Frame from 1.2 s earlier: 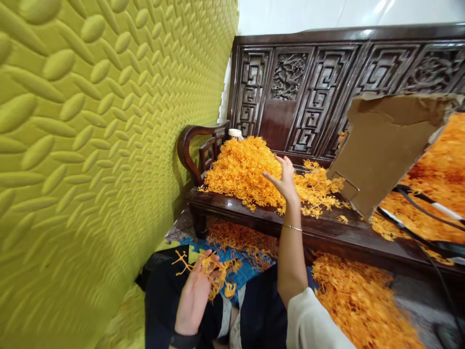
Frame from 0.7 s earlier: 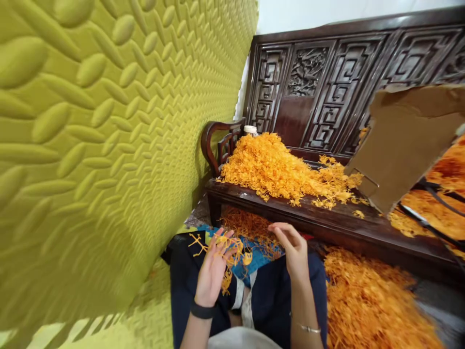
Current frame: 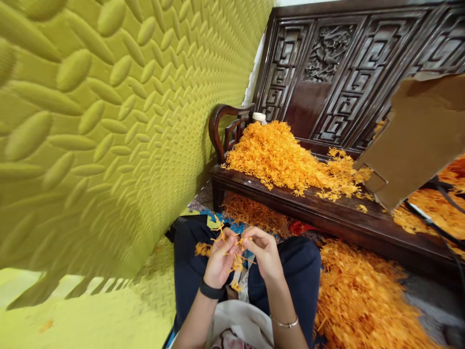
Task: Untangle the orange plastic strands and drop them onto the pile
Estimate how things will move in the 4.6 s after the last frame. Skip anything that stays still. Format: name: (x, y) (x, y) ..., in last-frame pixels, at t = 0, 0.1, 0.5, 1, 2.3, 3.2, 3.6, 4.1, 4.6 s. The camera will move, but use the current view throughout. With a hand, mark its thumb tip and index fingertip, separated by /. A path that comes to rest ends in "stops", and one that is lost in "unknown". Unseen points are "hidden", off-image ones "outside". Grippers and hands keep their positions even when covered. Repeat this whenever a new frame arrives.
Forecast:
tangled bunch of orange plastic strands: (232, 252) (240, 254) (229, 250) (219, 231) (229, 251) (237, 248) (237, 261) (218, 250) (227, 239)
small orange plastic sprig: hidden hidden (290, 227) (311, 133) hidden hidden hidden hidden hidden
small orange plastic sprig: hidden hidden hidden hidden hidden hidden (251, 240) (381, 235) hidden
left hand: (235, 237)/(234, 243) (238, 235)/(237, 243) (219, 226)/(220, 235) (206, 221)/(211, 217) (236, 234)/(239, 231) (238, 231)/(239, 235) (240, 235)/(231, 252) (209, 221)/(209, 233) (214, 222)/(221, 213)
right hand: (244, 239)/(246, 243) (248, 238)/(249, 244) (289, 225)/(286, 234) (297, 151)/(315, 131) (243, 235)/(242, 235) (247, 233)/(249, 238) (251, 237)/(253, 243) (399, 235)/(402, 242) (275, 178)/(282, 170)

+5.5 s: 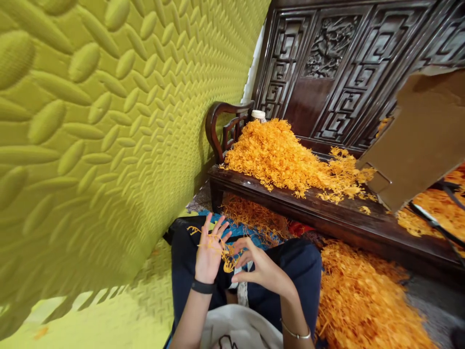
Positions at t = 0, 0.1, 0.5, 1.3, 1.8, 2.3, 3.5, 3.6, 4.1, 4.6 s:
tangled bunch of orange plastic strands: (224, 252) (224, 251) (234, 244) (231, 245) (222, 260) (218, 271) (223, 247) (232, 235) (228, 232) (225, 234)
left hand: (205, 224)/(209, 214) (204, 226)/(209, 215) (222, 240)/(228, 223) (243, 253)/(237, 254) (226, 247)/(219, 263) (212, 235)/(213, 250) (220, 254)/(216, 218) (221, 258)/(211, 217) (205, 235)/(229, 226) (228, 243)/(229, 230)
right hand: (233, 282)/(236, 250) (229, 282)/(236, 253) (240, 245)/(243, 242) (242, 239)/(243, 243) (232, 253)/(233, 256) (274, 242)/(274, 240) (227, 241)/(228, 245) (237, 231)/(235, 233) (232, 275)/(223, 272) (259, 243)/(255, 232)

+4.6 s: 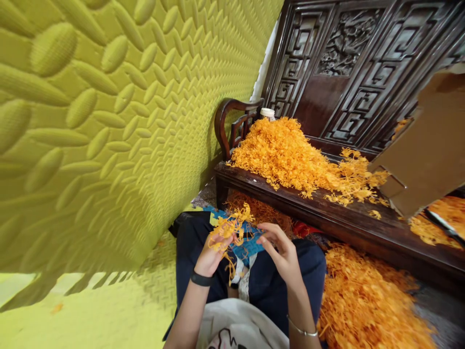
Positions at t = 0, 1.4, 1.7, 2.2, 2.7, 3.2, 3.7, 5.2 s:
tangled bunch of orange plastic strands: (230, 229) (223, 233) (226, 237) (231, 236) (234, 249) (223, 235) (228, 232) (216, 229)
left hand: (233, 237)/(234, 225) (228, 233)/(229, 237) (229, 235)/(233, 238) (232, 237)/(236, 239) (234, 250)/(233, 246) (227, 234)/(232, 233) (232, 236)/(237, 241) (220, 230)/(225, 224)
right hand: (263, 240)/(260, 229) (402, 173)/(439, 179) (309, 159)/(335, 139) (245, 229)/(245, 225) (328, 203)/(331, 206) (301, 155)/(316, 146) (239, 236)/(236, 231) (235, 241)/(234, 231)

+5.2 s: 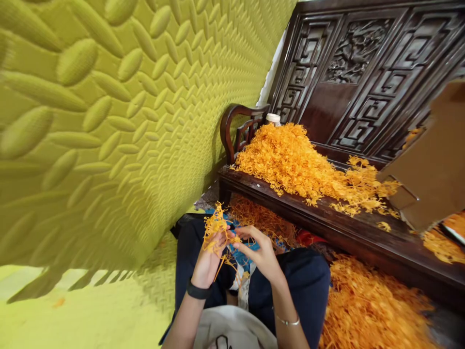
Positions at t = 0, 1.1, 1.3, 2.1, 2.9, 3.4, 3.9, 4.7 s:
tangled bunch of orange plastic strands: (217, 233) (244, 248) (220, 242) (211, 230) (215, 241) (223, 258) (209, 243) (262, 260)
small orange plastic sprig: hidden hidden hidden hidden hidden (312, 282) (340, 153) hidden
left hand: (221, 234)/(226, 228) (237, 252)/(239, 247) (220, 248)/(224, 251) (212, 234)/(224, 233) (218, 242)/(225, 251) (223, 256)/(225, 265) (207, 249)/(213, 254) (263, 270)/(258, 253)
right hand: (236, 246)/(235, 235) (271, 240)/(270, 243) (355, 222)/(381, 227) (241, 244)/(239, 236) (243, 249)/(245, 255) (305, 280)/(302, 284) (332, 157)/(344, 151) (268, 258)/(268, 249)

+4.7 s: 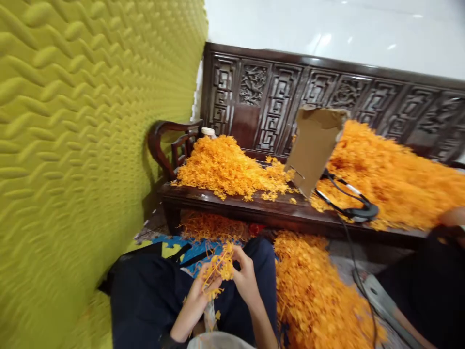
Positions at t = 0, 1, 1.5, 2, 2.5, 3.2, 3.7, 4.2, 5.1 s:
tangled bunch of orange plastic strands: (219, 269) (213, 271) (225, 278) (242, 295) (250, 290) (253, 290) (252, 286) (213, 282) (228, 258)
left hand: (221, 278)/(216, 263) (220, 273)/(216, 270) (230, 270)/(232, 271) (242, 285)/(239, 303) (244, 279)/(244, 283) (245, 274)/(241, 298) (250, 272)/(245, 293) (212, 271)/(212, 287) (221, 253)/(227, 247)
right hand: (224, 264)/(223, 254) (229, 260)/(229, 254) (242, 251)/(239, 250) (259, 252)/(257, 256) (265, 257)/(265, 261) (278, 247)/(278, 254) (276, 241)/(274, 246) (329, 207)/(333, 209) (246, 244)/(242, 235)

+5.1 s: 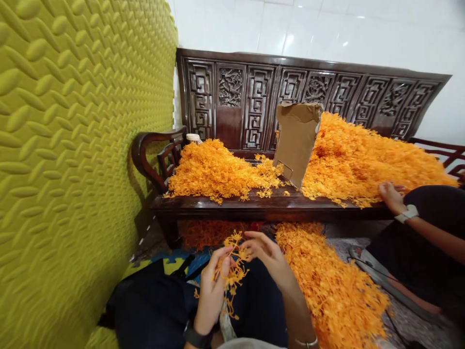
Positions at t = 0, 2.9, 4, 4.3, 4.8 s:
tangled bunch of orange plastic strands: (234, 264) (250, 286) (214, 263) (225, 265) (362, 247)
left hand: (227, 259)/(231, 252) (254, 275)/(253, 272) (217, 272)/(210, 258) (203, 285)/(205, 277) (193, 300)/(196, 294)

